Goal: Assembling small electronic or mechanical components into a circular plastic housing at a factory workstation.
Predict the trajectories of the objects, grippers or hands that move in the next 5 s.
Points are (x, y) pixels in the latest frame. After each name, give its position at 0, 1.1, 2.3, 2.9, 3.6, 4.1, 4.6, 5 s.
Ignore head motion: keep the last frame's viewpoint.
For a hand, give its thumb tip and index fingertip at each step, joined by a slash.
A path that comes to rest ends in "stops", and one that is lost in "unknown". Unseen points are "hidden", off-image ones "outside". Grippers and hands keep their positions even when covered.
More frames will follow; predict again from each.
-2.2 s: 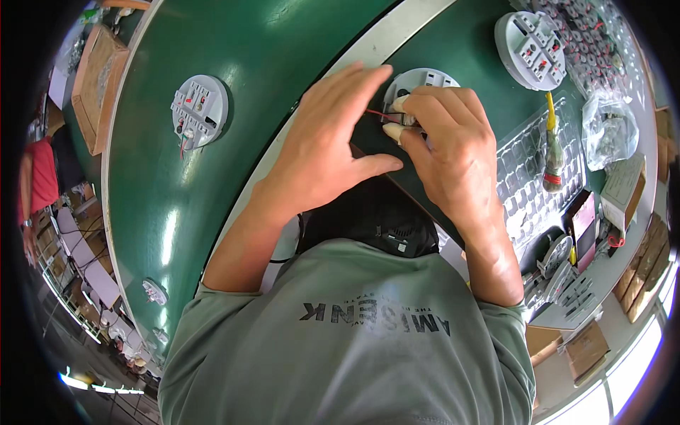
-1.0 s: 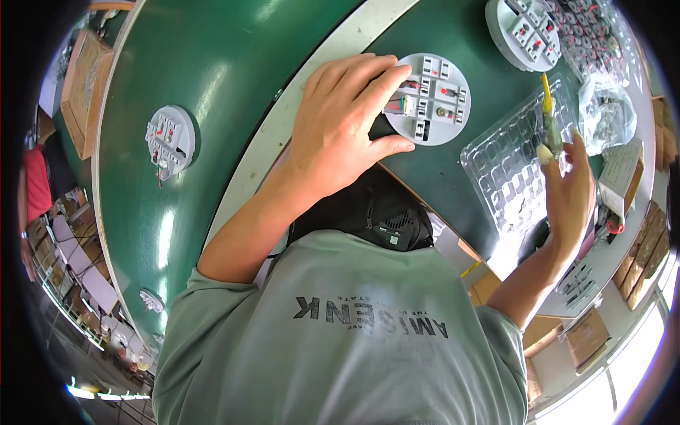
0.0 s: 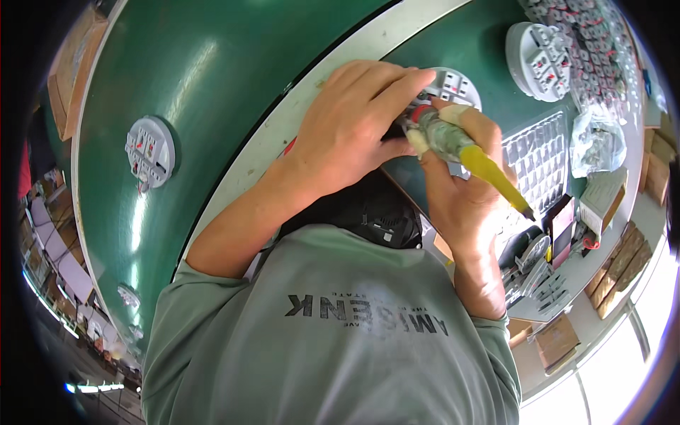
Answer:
round gray plastic housing: (444, 98) (475, 99) (466, 93) (415, 136) (453, 85) (456, 79) (455, 72) (458, 80)
yellow-shaft taped screwdriver: (464, 152) (552, 181) (547, 165) stops
left hand: (407, 138)/(435, 75) (446, 123)/(460, 95) (409, 142)/(445, 66) (365, 160)/(395, 124) (429, 55)/(418, 63) (430, 49)/(422, 63) (423, 39)/(413, 59) (422, 45)/(414, 63)
right hand: (423, 139)/(450, 106) (523, 186)/(541, 178) (433, 144)/(495, 81) (401, 191)/(442, 120) (591, 101)/(594, 104) (604, 104)/(603, 104) (605, 108)/(606, 110) (604, 108)/(607, 109)

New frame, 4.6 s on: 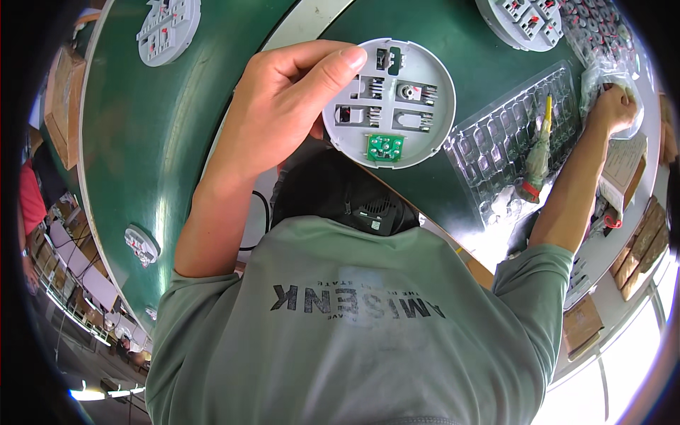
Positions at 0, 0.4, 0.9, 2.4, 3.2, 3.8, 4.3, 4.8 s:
round gray plastic housing: (389, 103) (396, 110) (353, 13) outside stops
round gray plastic housing: (169, 29) (169, 29) (169, 29) (426, 103) (429, 97) (423, 111) (414, 106) (417, 112)
small motor with wires: hidden hidden hidden hidden hidden (489, 126) (385, 118) (390, 110)
left hand: (361, 54)/(365, 70) (362, 62)/(368, 73) (340, 7)/outside (369, 87)/(371, 73) (370, 89)/(373, 75) (385, 130)/(386, 74) (383, 146)/(390, 69) (386, 149)/(393, 70)
right hand: (617, 86)/(619, 87) (616, 87)/(620, 86) (611, 101)/(613, 103) (416, 144)/(423, 128) unknown

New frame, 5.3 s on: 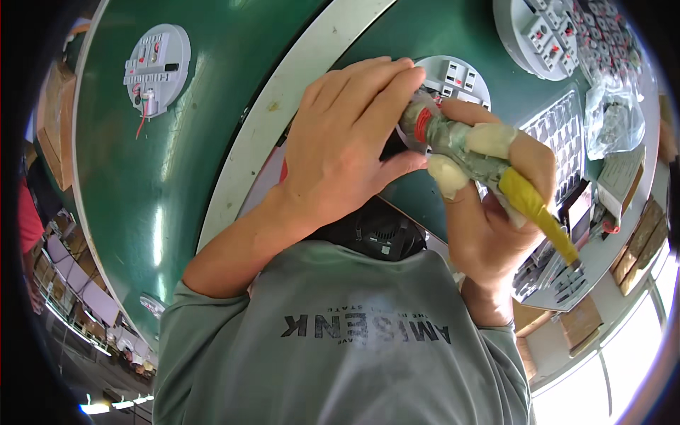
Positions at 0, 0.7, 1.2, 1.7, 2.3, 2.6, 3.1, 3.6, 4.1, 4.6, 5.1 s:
round gray plastic housing: (448, 89) (434, 114) (455, 106) (454, 101) (440, 121) (420, 129) (429, 114) (432, 113) (428, 119) (426, 115) (423, 124)
yellow-shaft taped screwdriver: (491, 170) (510, 162) (557, 167) stops
left hand: (414, 146)/(421, 67) (413, 155)/(413, 74) (458, 128)/(463, 113) (461, 119)/(468, 110) (386, 147)/(433, 98) (405, 135)/(395, 117) (428, 67)/(396, 120) (428, 64)/(397, 122) (419, 68)/(387, 124) (418, 63)/(385, 124) (409, 73)/(377, 131)
right hand: (447, 171)/(491, 127) (481, 159)/(516, 138) (526, 165)/(570, 148) (431, 146)/(495, 78) (412, 165)/(484, 94) (535, 154)/(546, 119) (598, 95)/(597, 91) (596, 93)/(592, 89) (607, 102)/(608, 96) (601, 87)/(603, 85) (610, 95)/(607, 89)

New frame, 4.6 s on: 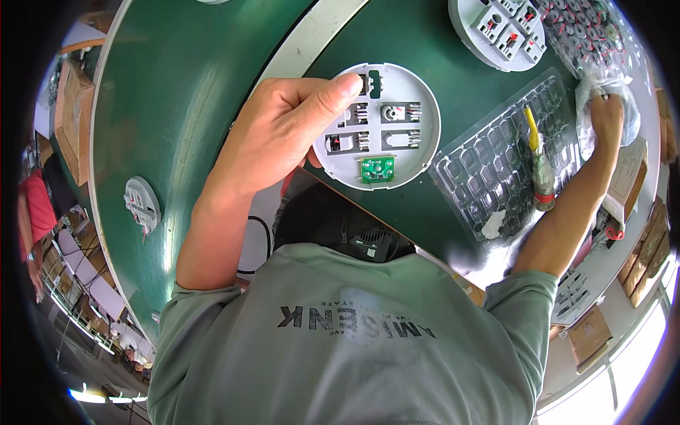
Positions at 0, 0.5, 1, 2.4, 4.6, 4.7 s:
round gray plastic housing: (376, 126) (377, 134) outside hidden (199, 39) (199, 39)
round gray plastic housing: outside outside outside (395, 115) (375, 109) (382, 109)
left hand: (359, 80)/(344, 137) (355, 90)/(340, 144) outside/(304, 4) (354, 97)/(355, 87) (350, 107)/(346, 88) (351, 109)/(345, 87)
right hand: (595, 85)/(598, 85) (606, 94)/(603, 88) (611, 103)/(616, 105) (414, 136)/(419, 125) unknown

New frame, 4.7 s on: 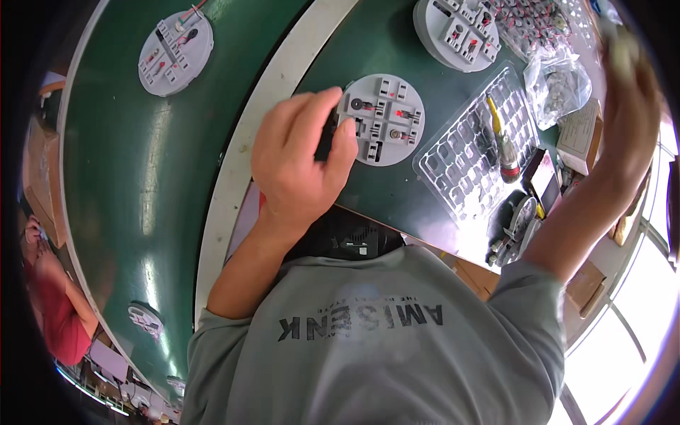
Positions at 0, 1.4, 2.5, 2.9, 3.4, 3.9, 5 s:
round gray plastic housing: (380, 119) (367, 170) (386, 110) (387, 125) (391, 101) (387, 116) (390, 105)
yellow-shaft taped screwdriver: (506, 145) (506, 145) (506, 145) (504, 139) (435, 164) (466, 160) (512, 159)
small motor with wires: hidden (432, 151) (361, 136) (365, 132) (365, 132) (365, 132) hidden
left hand: (339, 122)/(334, 102) (393, 173)/(381, 136) (358, 157)/(361, 82) (366, 166)/(375, 98) (369, 156)/(372, 97) (365, 160)/(370, 94) (398, 125)/(401, 116)
right hand: (594, 40)/(596, 45) (420, 161)/(425, 138) (391, 140)/(379, 124) (506, 162)/(519, 137) (374, 162)/(402, 119) (413, 153)/(448, 123) (381, 147)/(426, 76)

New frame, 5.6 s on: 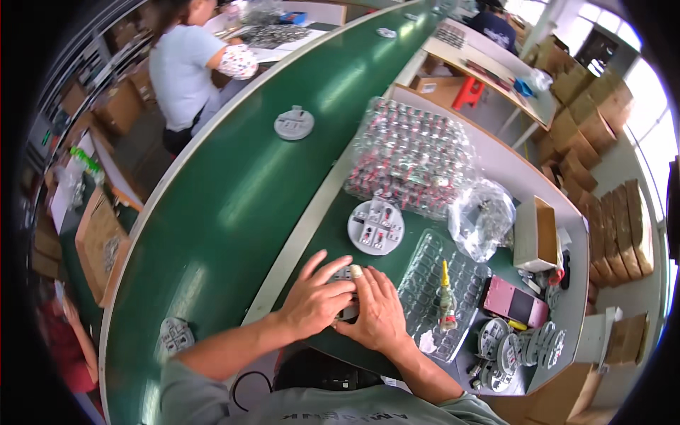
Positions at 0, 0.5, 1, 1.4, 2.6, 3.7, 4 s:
round gray plastic housing: (346, 291) (335, 322) (336, 295) (332, 292) (331, 293) (331, 291) (231, 240)
left hand: (347, 300)/(345, 294) (316, 325)/(325, 316) (323, 274)/(317, 299) (317, 266)/(309, 300) (306, 264)/(314, 295) (309, 268)/(301, 294) (225, 249)/(223, 255)
right hand: (339, 321)/(356, 267) (344, 340)/(359, 279) (508, 195)/(509, 195) (511, 193)/(517, 191) (500, 191)/(503, 192) (502, 186)/(506, 186) (503, 211)/(506, 202)

